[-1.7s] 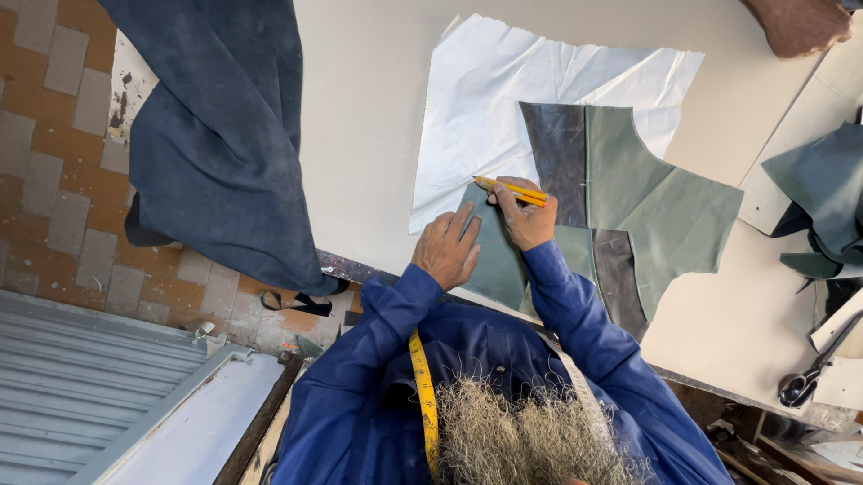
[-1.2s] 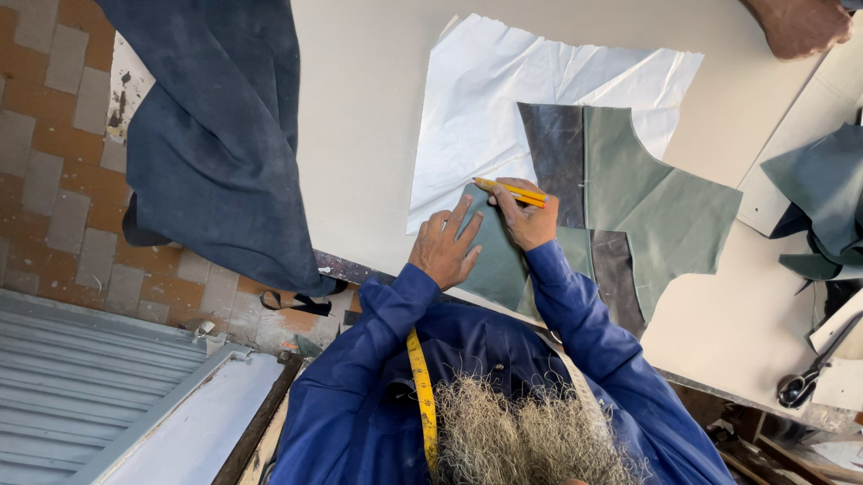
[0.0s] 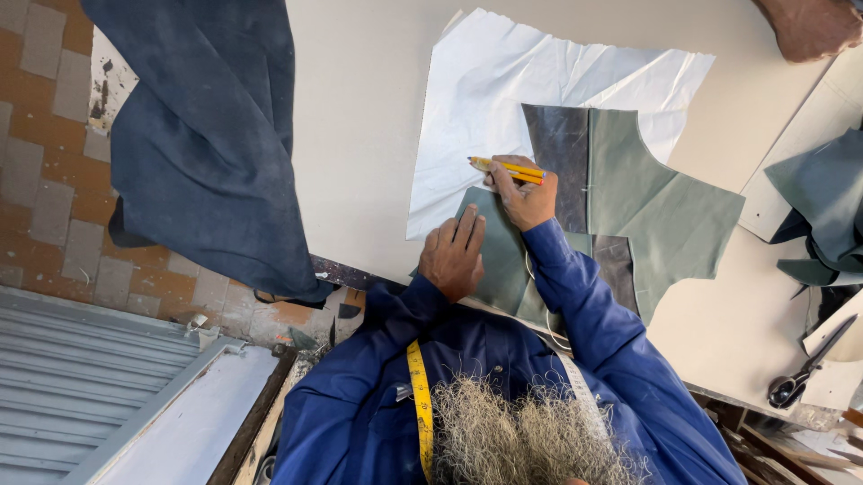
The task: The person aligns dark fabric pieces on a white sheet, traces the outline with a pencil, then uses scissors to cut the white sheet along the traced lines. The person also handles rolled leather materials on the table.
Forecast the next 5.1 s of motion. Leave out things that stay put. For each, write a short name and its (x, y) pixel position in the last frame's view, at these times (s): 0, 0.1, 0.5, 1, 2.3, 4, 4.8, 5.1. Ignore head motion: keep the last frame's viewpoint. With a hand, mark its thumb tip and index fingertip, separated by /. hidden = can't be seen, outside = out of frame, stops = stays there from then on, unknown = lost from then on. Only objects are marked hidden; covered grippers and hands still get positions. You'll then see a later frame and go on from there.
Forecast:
yellow pencil-like tool: (508, 170) (509, 161) (498, 108) (515, 118) (496, 114) (729, 329) stops
large black-handled scissors: (806, 369) (806, 369) (806, 369) (806, 369) (806, 369) (828, 360) (777, 380) (772, 375)
left hand: (476, 259)/(479, 217) (477, 257)/(480, 217) (478, 258)/(481, 217) (434, 125)/(443, 86) (427, 114)/(435, 66) (537, 260)/(540, 243) (781, 320)/(837, 343) (757, 345)/(797, 361)
right hand: (494, 164)/(491, 160) (494, 156)/(492, 152) (483, 104)/(482, 99) (496, 105)/(492, 100) (482, 107)/(477, 102) (806, 366)/(845, 377) (771, 388)/(793, 394) (631, 465)/(628, 462)

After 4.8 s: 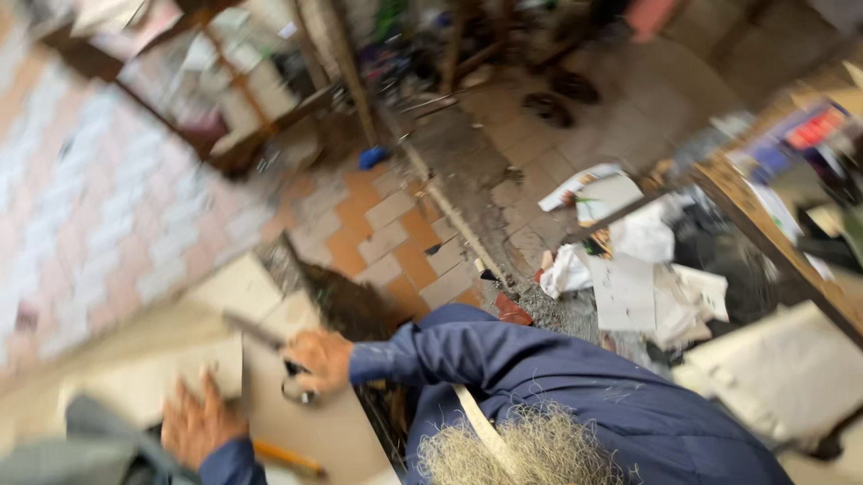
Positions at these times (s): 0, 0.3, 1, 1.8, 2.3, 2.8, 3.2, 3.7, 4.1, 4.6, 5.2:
blue pen: hidden hidden hidden hidden outside outside (536, 12) (445, 137) (360, 313) outside outside
left hand: (232, 396)/(201, 356) (268, 345)/(245, 314) (472, 237)/(472, 220) (493, 126)/(489, 127) (536, 54)/(527, 60) (639, 82)/(628, 106) (571, 114)/(563, 131) (584, 240)/(580, 255) (583, 372)/(581, 376) outside outside
right hand: (295, 382)/(278, 351) (460, 309)/(459, 304) (587, 263)/(588, 260) (596, 48)/(594, 52) outside outside outside (445, 155)/(438, 158) (377, 332)/(376, 337) outside outside

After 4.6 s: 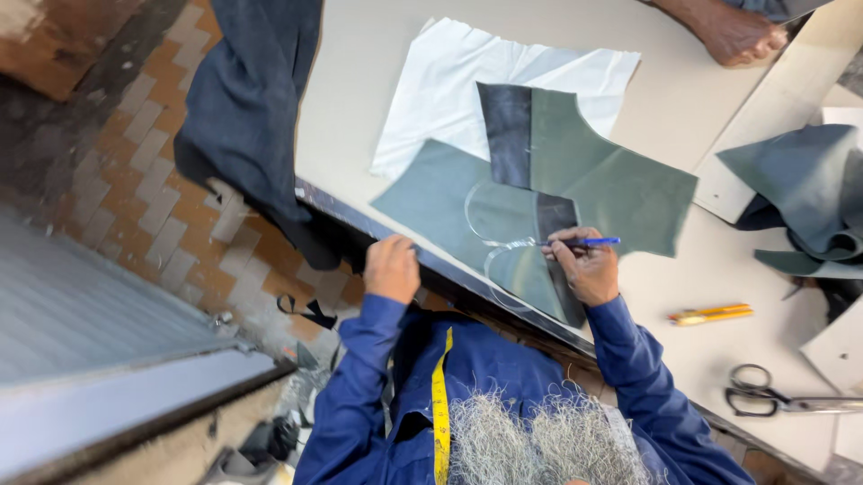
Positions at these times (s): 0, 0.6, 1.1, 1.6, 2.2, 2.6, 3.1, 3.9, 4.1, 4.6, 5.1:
blue pen: (585, 242) (528, 113) (520, 82) (517, 89) (454, 69) (509, 79) (447, 111) (415, 165) (444, 122) (450, 63) (494, 63)
left hand: (412, 254)/(411, 240) (455, 197)/(466, 175) (501, 178)/(508, 138) (505, 177)/(509, 142) (497, 178)/(493, 172) (433, 154)/(441, 138) (412, 107)/(421, 78) (412, 104)/(422, 74) (412, 106)/(420, 75) stops
right hand: (556, 241)/(558, 236) (506, 108)/(514, 109) (499, 82)/(508, 85) (498, 93)/(504, 93) (437, 75)/(442, 73) (492, 88)/(499, 84) (432, 134)/(435, 132) (406, 186)/(407, 176) (429, 123)/(428, 123) (437, 62)/(435, 65) (480, 70)/(479, 73)

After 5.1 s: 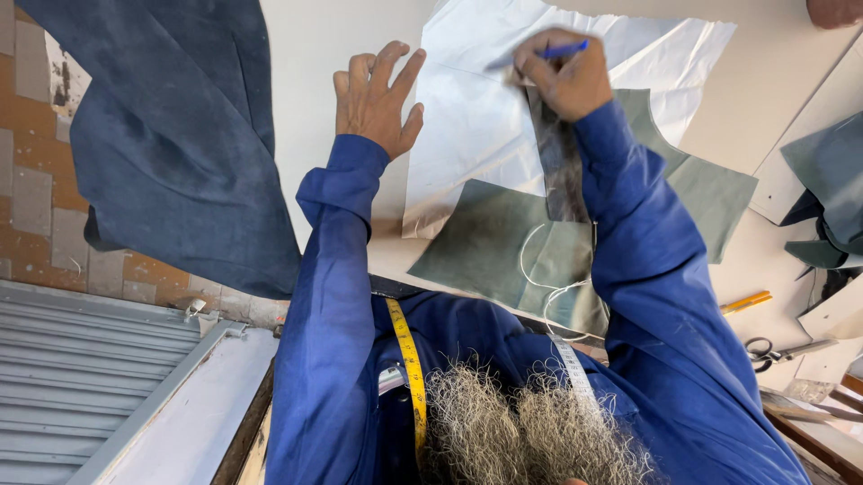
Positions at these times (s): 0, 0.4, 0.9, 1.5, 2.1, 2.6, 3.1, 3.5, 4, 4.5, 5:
blue pen: (550, 54) (516, 172) (513, 148) (490, 80) (477, 64) (500, 108) (507, 184) (523, 219) (648, 289) (675, 244) (714, 219)
left hand: (414, 108)/(418, 54) (412, 108)/(417, 54) (413, 108)/(417, 54) (414, 111)/(419, 55) (416, 111)/(420, 55) (414, 110)/(419, 56) (413, 110)/(418, 56) (415, 110)/(421, 57) (367, 160)/(358, 129) (512, 271)/(522, 248) (552, 234)/(559, 201)
right hand: (522, 55)/(520, 59) (496, 177)/(494, 174) (494, 152)/(493, 153) (470, 81)/(468, 83) (464, 67)/(462, 69) (482, 111)/(481, 113) (490, 184)/(490, 183) (510, 215)/(501, 204) (640, 274)/(646, 262) (658, 246)/(669, 231) (692, 214)/(713, 199)

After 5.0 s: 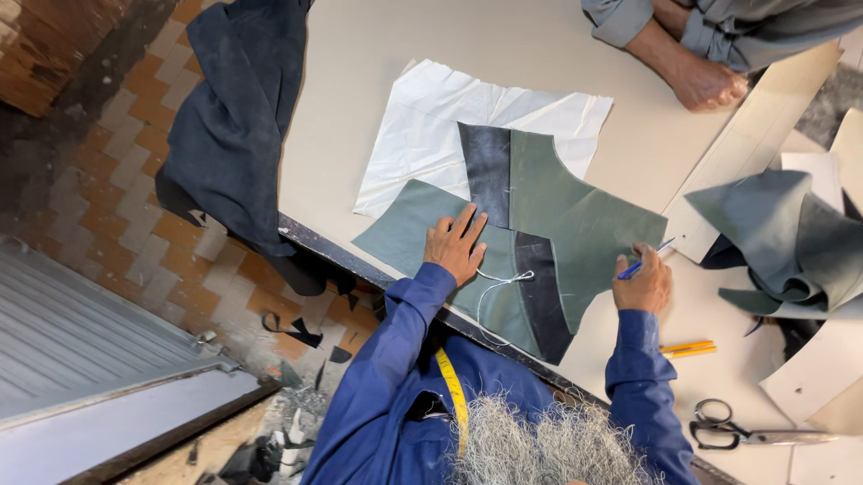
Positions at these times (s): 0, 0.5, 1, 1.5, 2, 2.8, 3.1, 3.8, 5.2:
blue pen: (641, 261) (644, 252) (536, 144) (486, 182) (485, 186) (587, 209) (638, 266) (788, 311) (618, 222)
large black-handled scissors: (748, 434) (748, 434) (748, 434) (748, 434) (748, 434) (748, 434) (748, 434) (748, 434) (584, 411)
white sheet: (452, 128) (452, 128) (452, 128) (452, 128) (452, 128) (452, 128) (452, 128) (452, 128) (446, 153)
green and black leather garment panel: (523, 236) (523, 236) (523, 236) (523, 236) (523, 236) (523, 236) (523, 236) (671, 247) (636, 262)
left hand: (483, 247)/(486, 215) (483, 248)/(486, 218) (485, 251)/(486, 219) (490, 257)/(487, 225) (493, 260)/(489, 226) (480, 248)/(474, 217) (396, 248)/(362, 232) (536, 293)/(545, 282) (450, 204)/(471, 185)
right hand: (620, 257)/(635, 243) (640, 242)/(644, 228) (513, 137)/(507, 145) (468, 189)/(469, 191) (470, 189)/(469, 187) (581, 196)/(581, 187) (618, 259)/(653, 250) (749, 285)/(771, 286) (551, 424)/(546, 424)

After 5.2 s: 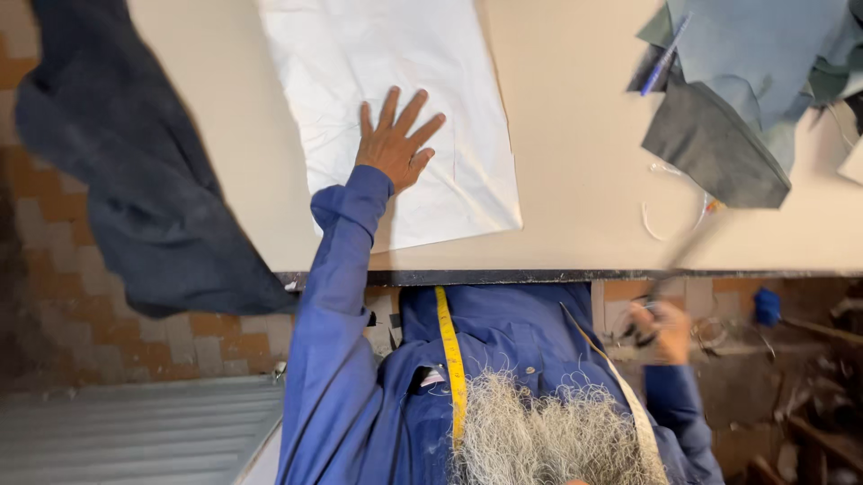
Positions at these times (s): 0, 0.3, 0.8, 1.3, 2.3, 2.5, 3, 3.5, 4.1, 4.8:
large black-handled scissors: (665, 280) (532, 310) (508, 279) (508, 289) (495, 250) (496, 255) (487, 216) (479, 179) (478, 163) (523, 340)
white sheet: (402, 108) (390, 104) (390, 104) (390, 104) (390, 104) (390, 104) (390, 104) (390, 104) (390, 104) (431, 143)
left hand: (429, 152)/(440, 118) (449, 164)/(456, 125) (454, 169)/(460, 129) (462, 180)/(461, 129) (460, 187)/(459, 131) (458, 185)/(457, 130) (456, 183)/(452, 131) (453, 183)/(449, 129) (453, 182)/(448, 129) (426, 190)/(444, 160)
right hand: (637, 306)/(631, 307) (537, 340)/(535, 336) (502, 293)/(505, 316) (502, 303)/(511, 320) (486, 268)/(496, 301) (486, 268)/(492, 298) (474, 238)/(484, 269) (471, 197)/(483, 237) (467, 181)/(486, 220) (536, 374)/(532, 375)

